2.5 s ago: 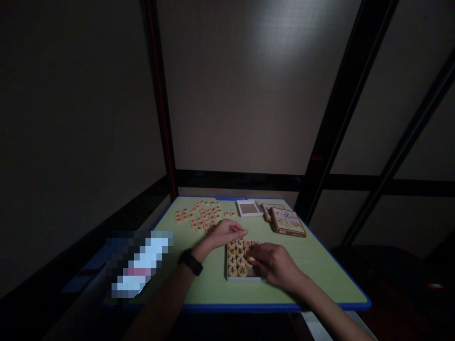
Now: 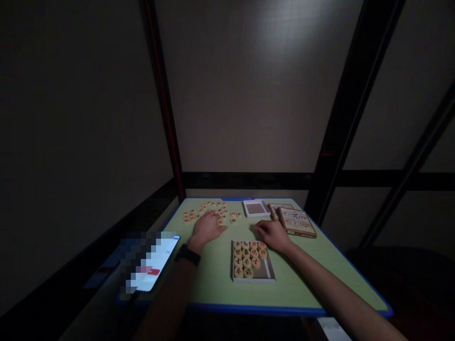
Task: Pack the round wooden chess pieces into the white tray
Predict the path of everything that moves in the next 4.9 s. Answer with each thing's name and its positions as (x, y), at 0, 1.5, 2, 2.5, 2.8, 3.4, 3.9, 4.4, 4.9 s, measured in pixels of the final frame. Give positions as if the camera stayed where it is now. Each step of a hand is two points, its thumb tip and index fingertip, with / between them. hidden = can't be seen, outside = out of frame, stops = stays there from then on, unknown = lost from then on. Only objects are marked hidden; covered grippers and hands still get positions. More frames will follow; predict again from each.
round wooden chess piece: hidden hidden hidden hidden (222, 219) (243, 229) (264, 259) hidden hidden
left hand: (225, 227)/(219, 222) (212, 229)/(206, 225) (214, 233)/(212, 225) (220, 234)/(222, 231) (220, 232)/(220, 233) (224, 230)/(227, 232) (224, 231)/(226, 234) (224, 232)/(226, 233) (223, 232)/(228, 229)
right hand: (255, 228)/(254, 231) (245, 225)/(239, 227) (224, 226)/(218, 228) (222, 226)/(220, 227) (227, 224)/(222, 222) (248, 233)/(240, 232) (269, 266)/(265, 260) (267, 261)/(267, 264) (269, 260)/(265, 259)

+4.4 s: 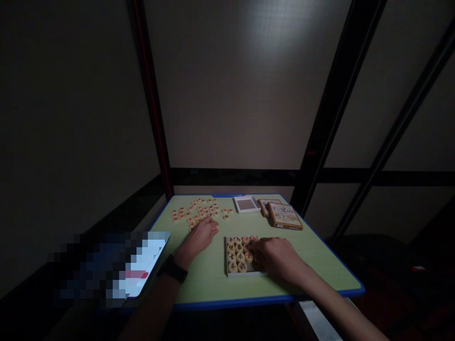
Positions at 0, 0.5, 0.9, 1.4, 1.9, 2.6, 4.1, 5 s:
left hand: (216, 229)/(218, 230) (215, 229)/(220, 226) (215, 231)/(218, 226) (216, 231)/(215, 231) (192, 220)/(195, 219) (184, 224)/(189, 221) (244, 224)/(240, 220) (194, 206)/(195, 201)
right hand: (260, 254)/(260, 257) (261, 254)/(257, 253) (262, 254)/(259, 254) (261, 254)/(258, 254) (254, 226)/(253, 230) (255, 228)/(252, 231) (252, 235)/(245, 232) (258, 256)/(253, 261)

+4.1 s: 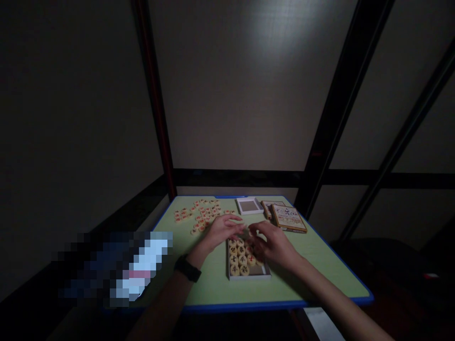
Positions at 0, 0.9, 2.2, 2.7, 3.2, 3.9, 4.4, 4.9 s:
left hand: (247, 226)/(242, 222) (197, 207)/(198, 202) (195, 227)/(199, 222) (197, 229)/(196, 224) (197, 227)/(199, 224) (201, 222)/(207, 219) (204, 222)/(205, 218) (203, 212)/(204, 208)
right hand: (254, 237)/(247, 234) (260, 259)/(255, 264) (267, 240)/(261, 242) (268, 241)/(263, 244) (267, 241)/(263, 245) (266, 242)/(261, 245) (267, 242)/(262, 245) (268, 240)/(262, 241)

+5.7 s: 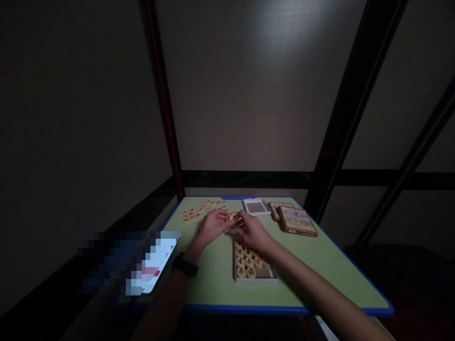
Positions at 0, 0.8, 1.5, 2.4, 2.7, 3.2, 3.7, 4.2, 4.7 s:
round wooden chess piece: (233, 220) (259, 248) (261, 272) stops
left hand: (235, 223)/(228, 217) (224, 215)/(220, 218) (213, 220)/(213, 216) (208, 220)/(207, 218) (206, 220)/(210, 216) (207, 220)/(212, 216) (208, 220)/(211, 216) (205, 221)/(205, 218) (208, 227)/(209, 223)
right hand: (235, 230)/(234, 223) (258, 248)/(256, 251) (266, 278)/(262, 281) (220, 235)/(221, 233) (230, 234)/(226, 235) (264, 272)/(255, 271) (265, 274)/(255, 274) (240, 232)/(233, 236) (221, 227)/(219, 231)

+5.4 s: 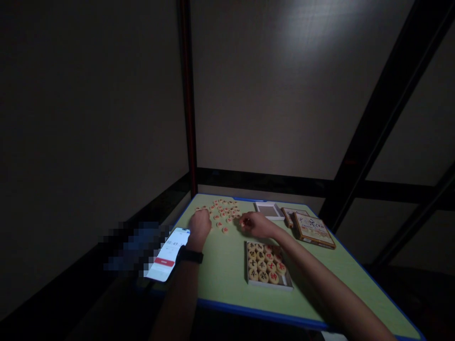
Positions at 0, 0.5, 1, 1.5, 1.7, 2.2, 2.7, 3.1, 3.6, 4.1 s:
round wooden chess piece: hidden hidden (222, 215) (229, 217) (222, 211) (201, 197) (206, 197) (229, 205) (253, 224) (252, 224)
round wooden chess piece: (243, 224) (254, 226) (255, 226) (256, 222) (253, 224) (231, 229) hidden hidden hidden hidden
round wooden chess piece: hidden hidden hidden hidden hidden hidden hidden (243, 214) (260, 228) (263, 225)
left hand: (203, 218)/(207, 219) (217, 226)/(221, 222) (221, 219)/(222, 216) (228, 220)/(232, 215) (222, 212)/(224, 211) (203, 198)/(202, 194) (210, 199)/(206, 194) (232, 208)/(229, 203) (256, 229)/(252, 223) (256, 230)/(252, 221)
right hand: (247, 229)/(240, 229) (259, 231)/(247, 225) (258, 231)/(247, 226) (256, 226)/(250, 222) (252, 226)/(251, 224) (231, 230)/(227, 226) (218, 218)/(215, 220) (244, 215)/(239, 216) (255, 233)/(259, 228) (261, 228)/(257, 221)

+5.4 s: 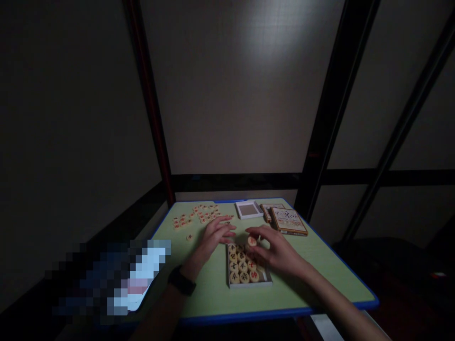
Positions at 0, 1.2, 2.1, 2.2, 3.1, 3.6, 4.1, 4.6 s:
round wooden chess piece: (252, 242) (263, 275) (262, 274) (262, 274) (262, 274) (262, 274) hidden hidden
printed chess box lid: (289, 221) (289, 221) (289, 221) (289, 221) (284, 218) (262, 231) (240, 262) (243, 262)
left hand: (233, 225)/(231, 219) (230, 231)/(230, 226) (231, 237)/(234, 244) (230, 235)/(231, 243) (232, 232)/(232, 245) (224, 242)/(230, 243) (225, 245)/(229, 249) (235, 270)/(233, 244)
right hand: (249, 247)/(244, 234) (258, 293)/(260, 269) (264, 288)/(263, 275) (264, 288)/(262, 273) (282, 244)/(274, 214) (272, 255)/(254, 218) (251, 297)/(231, 255) (246, 271)/(237, 246)

